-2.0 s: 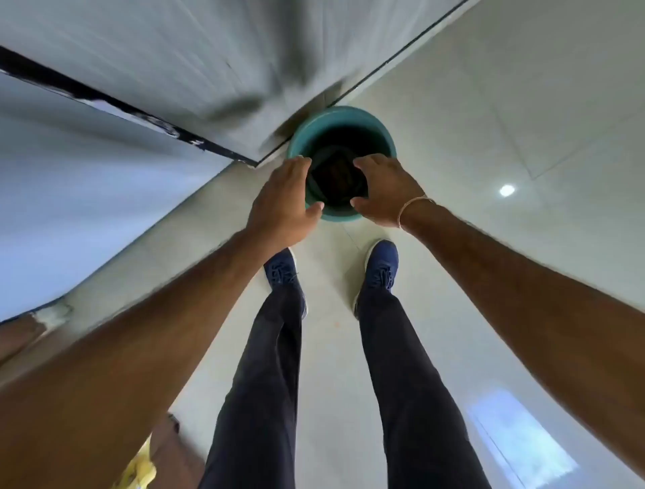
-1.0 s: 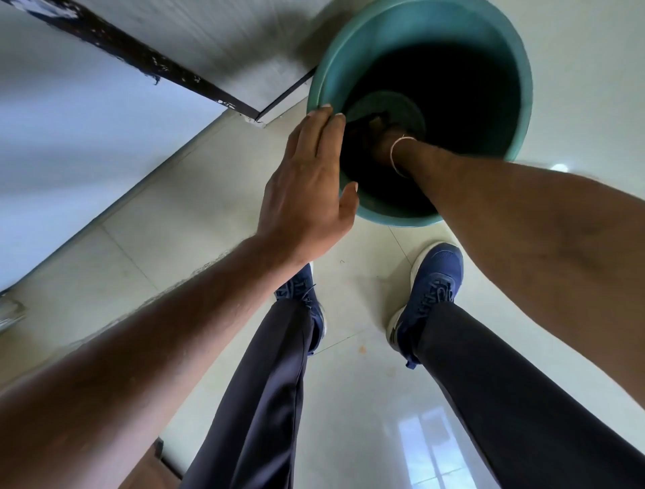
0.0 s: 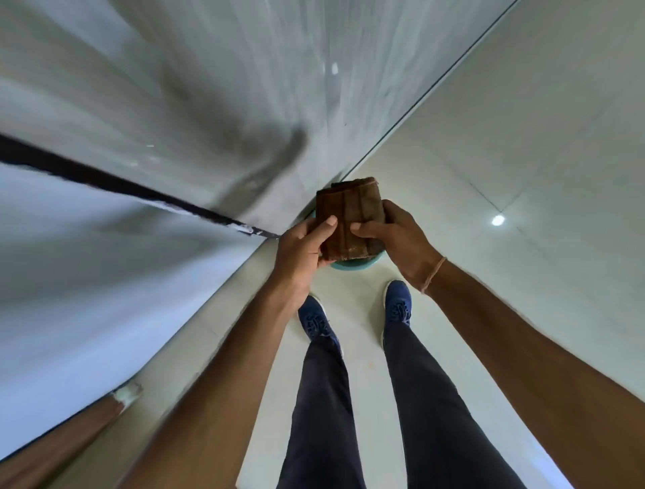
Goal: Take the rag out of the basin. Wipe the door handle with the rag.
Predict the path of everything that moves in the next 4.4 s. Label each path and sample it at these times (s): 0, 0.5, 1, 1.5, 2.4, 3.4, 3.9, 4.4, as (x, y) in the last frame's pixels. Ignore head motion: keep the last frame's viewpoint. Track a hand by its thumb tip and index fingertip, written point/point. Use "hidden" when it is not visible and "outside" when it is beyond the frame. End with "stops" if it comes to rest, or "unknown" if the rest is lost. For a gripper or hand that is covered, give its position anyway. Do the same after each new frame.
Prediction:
brown rag: (350, 217) (253, 336) outside outside outside hidden outside outside
left hand: (333, 221)/(337, 220) (226, 352)/(228, 324) outside unknown
right hand: (355, 233)/(356, 214) (305, 318)/(327, 294) outside unknown

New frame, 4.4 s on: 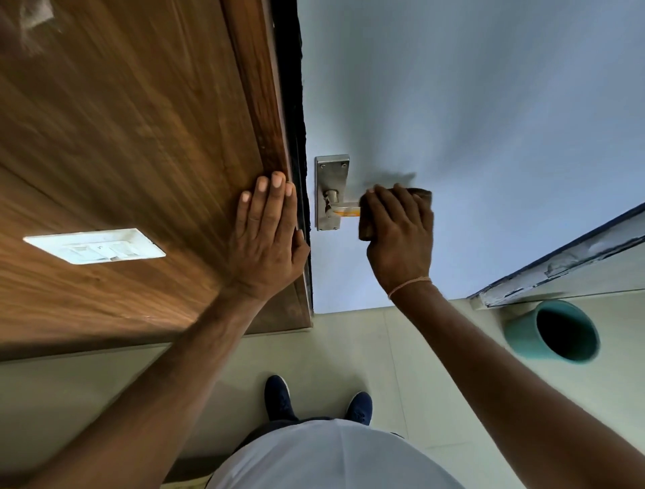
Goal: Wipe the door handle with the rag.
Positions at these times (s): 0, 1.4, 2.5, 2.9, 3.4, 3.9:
brown rag: (388, 207) (366, 212) (345, 211) (344, 198) stops
right hand: (388, 224)/(379, 192) (364, 230)/(351, 196) (344, 233)/(333, 202) (336, 217)/(325, 205) (332, 210)/(324, 212) (339, 209)/(326, 208)

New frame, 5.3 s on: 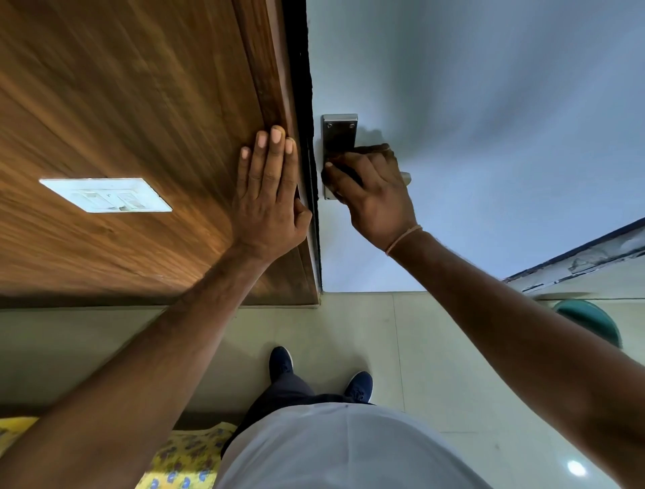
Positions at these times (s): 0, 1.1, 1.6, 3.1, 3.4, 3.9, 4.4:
brown rag: (355, 164) (372, 165) (374, 163) (389, 178) (388, 180) (386, 186) (350, 189)
right hand: (352, 179)/(338, 161) (361, 183)/(357, 156) (367, 179)/(361, 153) (416, 170)/(396, 171) (416, 166)/(396, 166) (389, 179)/(391, 170) (350, 200)/(355, 174)

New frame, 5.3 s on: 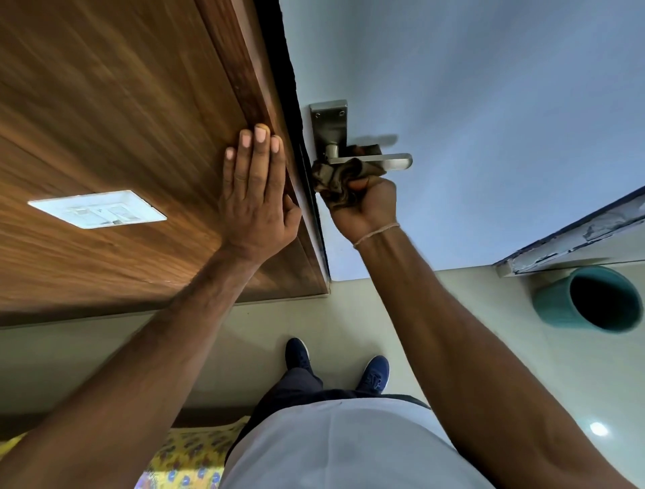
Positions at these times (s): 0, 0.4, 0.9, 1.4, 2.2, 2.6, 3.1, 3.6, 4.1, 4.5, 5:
brown rag: (343, 176) (344, 179) (346, 179) (389, 170) (394, 157) (352, 158) (354, 162) (342, 168) (328, 165) stops
right hand: (349, 192)/(343, 162) (354, 189)/(349, 160) (359, 192)/(359, 158) (397, 187)/(405, 148) (393, 175)/(385, 143) (365, 174)/(353, 152) (353, 164)/(356, 174) (358, 168)/(347, 154) (340, 169)/(324, 158) (334, 167)/(322, 166) (338, 170)/(325, 160)

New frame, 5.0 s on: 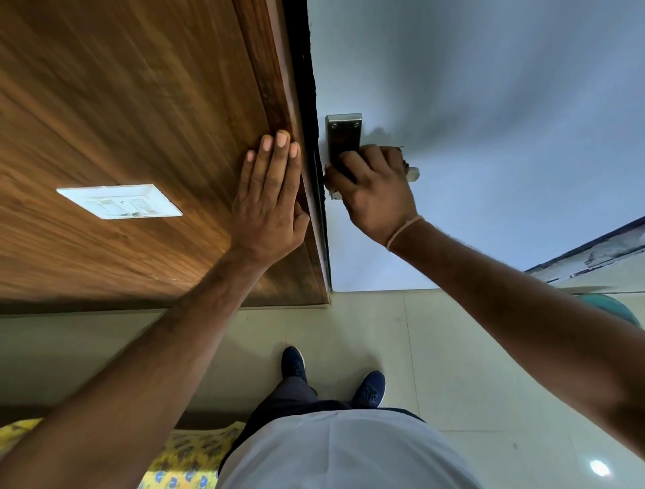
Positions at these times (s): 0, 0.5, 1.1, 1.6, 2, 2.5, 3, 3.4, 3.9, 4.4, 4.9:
brown rag: (343, 171) (361, 172) (370, 185) (365, 184) (400, 184) (382, 181) (347, 194) (355, 189) (406, 180) (356, 171) (332, 175)
right hand: (349, 178)/(338, 168) (375, 177)/(362, 157) (365, 168)/(377, 171) (345, 174)/(361, 173) (389, 178)/(398, 165) (403, 170)/(388, 162) (354, 208)/(357, 175) (363, 201)/(364, 170) (406, 202)/(411, 161) (358, 183)/(344, 172) (339, 181)/(339, 178)

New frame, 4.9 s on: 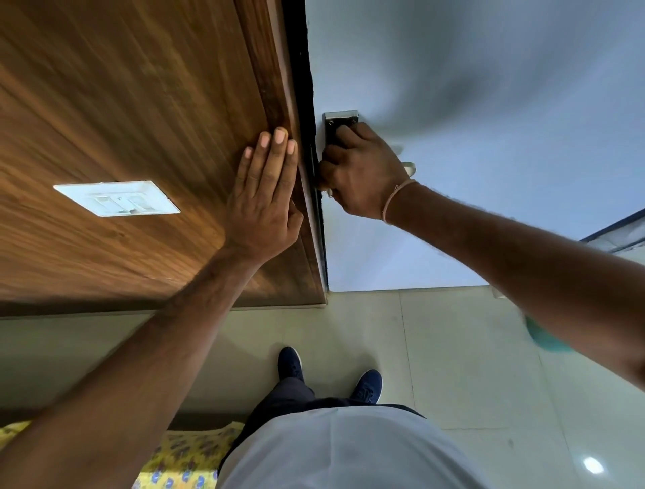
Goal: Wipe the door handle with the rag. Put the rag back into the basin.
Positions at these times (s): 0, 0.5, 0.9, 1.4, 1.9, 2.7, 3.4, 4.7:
brown rag: (329, 171) (365, 155) (388, 172) (366, 201) (384, 172) (404, 204) (584, 307) outside
left hand: (289, 194)/(279, 140) (285, 197)/(282, 140) (289, 197)/(280, 140) (288, 196)/(280, 141) (290, 193)/(278, 138) (361, 203)/(371, 177) (579, 258)/(576, 265) outside
right hand: (336, 177)/(336, 175) (353, 196)/(356, 191) (380, 178)/(377, 174) (378, 193)/(377, 194) (394, 182)/(401, 157) (415, 194)/(406, 180) (623, 320)/(615, 294) outside

